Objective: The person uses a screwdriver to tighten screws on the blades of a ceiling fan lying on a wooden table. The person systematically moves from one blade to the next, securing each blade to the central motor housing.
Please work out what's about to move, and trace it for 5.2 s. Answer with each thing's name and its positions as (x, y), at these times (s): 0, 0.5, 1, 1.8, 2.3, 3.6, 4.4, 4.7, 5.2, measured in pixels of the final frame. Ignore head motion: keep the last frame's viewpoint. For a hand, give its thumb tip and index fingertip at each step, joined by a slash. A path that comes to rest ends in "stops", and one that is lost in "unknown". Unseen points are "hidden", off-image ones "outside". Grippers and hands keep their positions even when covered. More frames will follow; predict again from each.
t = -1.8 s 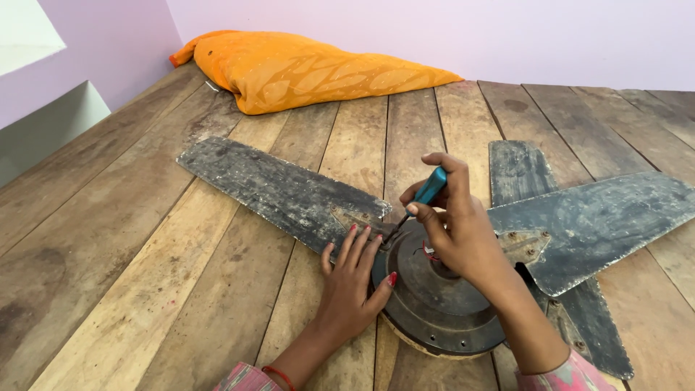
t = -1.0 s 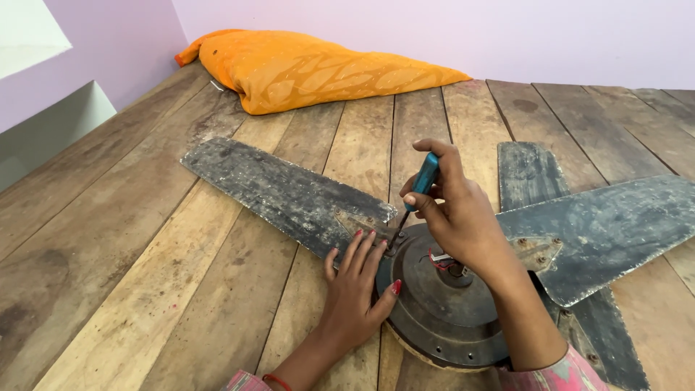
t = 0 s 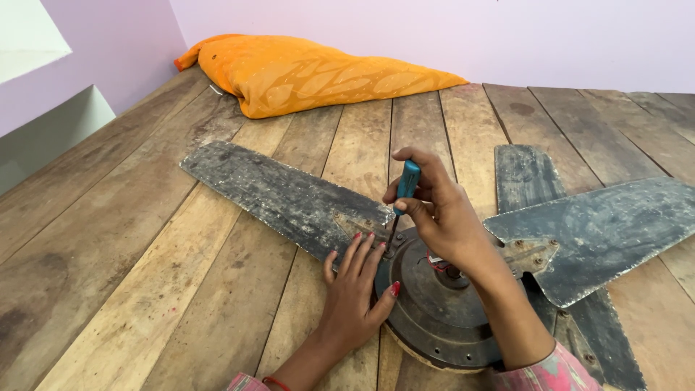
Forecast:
right hand: (399, 203)/(396, 159) (393, 200)/(398, 155) (389, 194)/(409, 146) (384, 202)/(417, 153) (393, 203)/(410, 144) (399, 200)/(402, 162) (395, 197)/(414, 156) stops

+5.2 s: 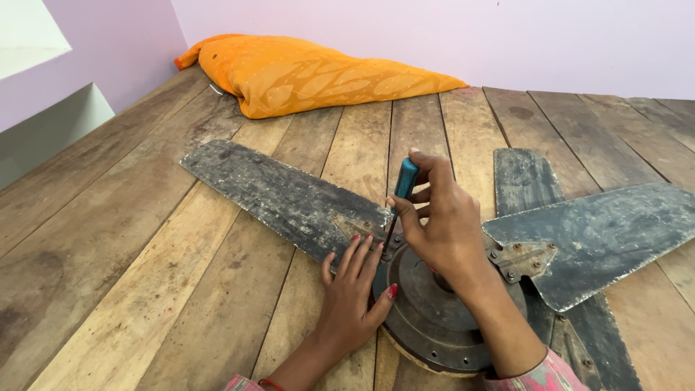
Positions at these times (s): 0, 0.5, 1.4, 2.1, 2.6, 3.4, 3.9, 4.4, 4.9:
right hand: (395, 198)/(416, 157) (391, 193)/(418, 165) (409, 198)/(427, 153) (401, 197)/(431, 145) (401, 196)/(419, 158) (394, 197)/(424, 166) (398, 201)/(432, 167) (402, 197)/(413, 164) (398, 203)/(399, 158)

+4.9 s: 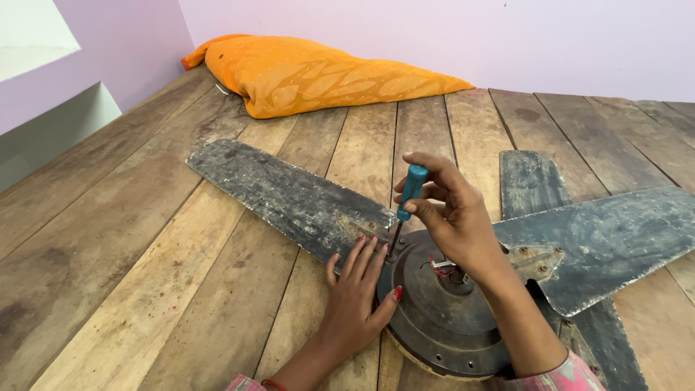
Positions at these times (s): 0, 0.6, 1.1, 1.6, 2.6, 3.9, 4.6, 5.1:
teal-handled screwdriver: (408, 202) (403, 203) (411, 193) (422, 198) (404, 207) (487, 182) (612, 330) (589, 361)
right hand: (403, 204)/(405, 159) (397, 204)/(409, 167) (396, 195)/(421, 155) (423, 199)/(423, 148) (413, 206)/(402, 168) (494, 176)/(537, 133) (601, 321)/(603, 311) (569, 374)/(565, 353)

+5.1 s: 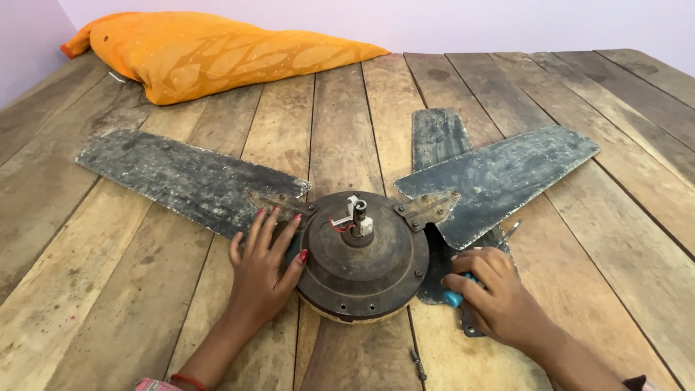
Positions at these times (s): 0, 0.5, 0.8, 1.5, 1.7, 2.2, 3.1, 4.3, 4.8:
teal-handled screwdriver: (467, 282) (462, 268) (453, 242) (328, 165) (330, 167) (329, 166) (301, 162) (305, 156) (297, 158)
right hand: (454, 298)/(448, 280) (466, 292)/(450, 280) (457, 265)/(448, 253) (334, 162)/(344, 107) (335, 165)/(345, 114) (332, 163)/(344, 115) (310, 159)/(305, 116) (300, 150)/(324, 122) (284, 158)/(306, 117)

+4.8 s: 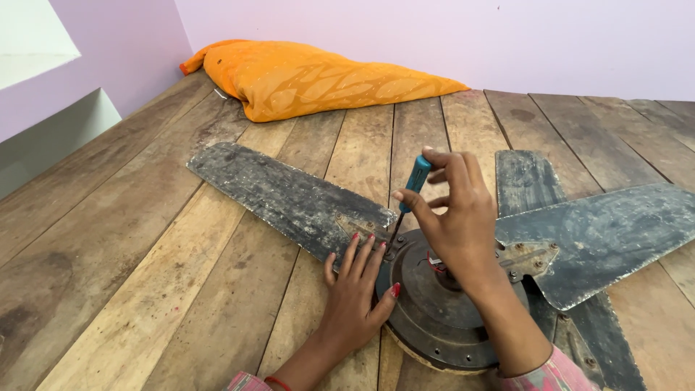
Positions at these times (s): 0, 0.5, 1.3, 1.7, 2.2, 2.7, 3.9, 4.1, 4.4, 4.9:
right hand: (397, 192)/(427, 156) (418, 189)/(426, 154) (412, 195)/(427, 155) (418, 197)/(410, 159) (409, 198)/(409, 158) (403, 194)/(403, 157) (412, 201)/(417, 152) (418, 193)/(424, 143) (421, 193)/(423, 146) (425, 191)/(424, 149)

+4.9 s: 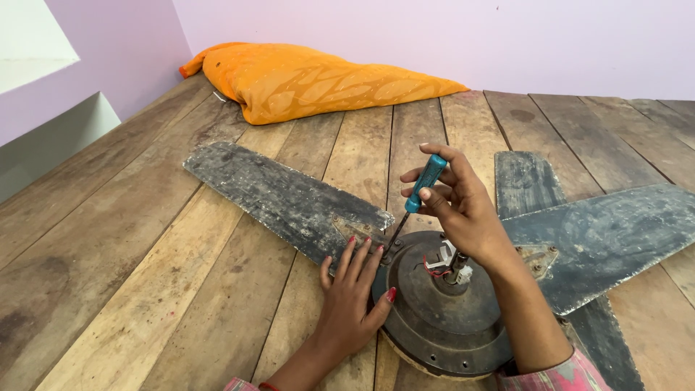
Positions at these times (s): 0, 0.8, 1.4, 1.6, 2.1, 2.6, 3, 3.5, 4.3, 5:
teal-handled screwdriver: (418, 197) (422, 196) (419, 198) (416, 198) (406, 199) (403, 197) (408, 194) (407, 193) (402, 198) (406, 200)
right hand: (422, 194)/(421, 151) (429, 193)/(426, 150) (424, 194)/(423, 153) (420, 197)/(418, 152) (412, 197)/(402, 160) (403, 194)/(409, 156) (394, 190)/(425, 141) (406, 188)/(410, 140) (406, 194)/(400, 158) (414, 190)/(414, 154)

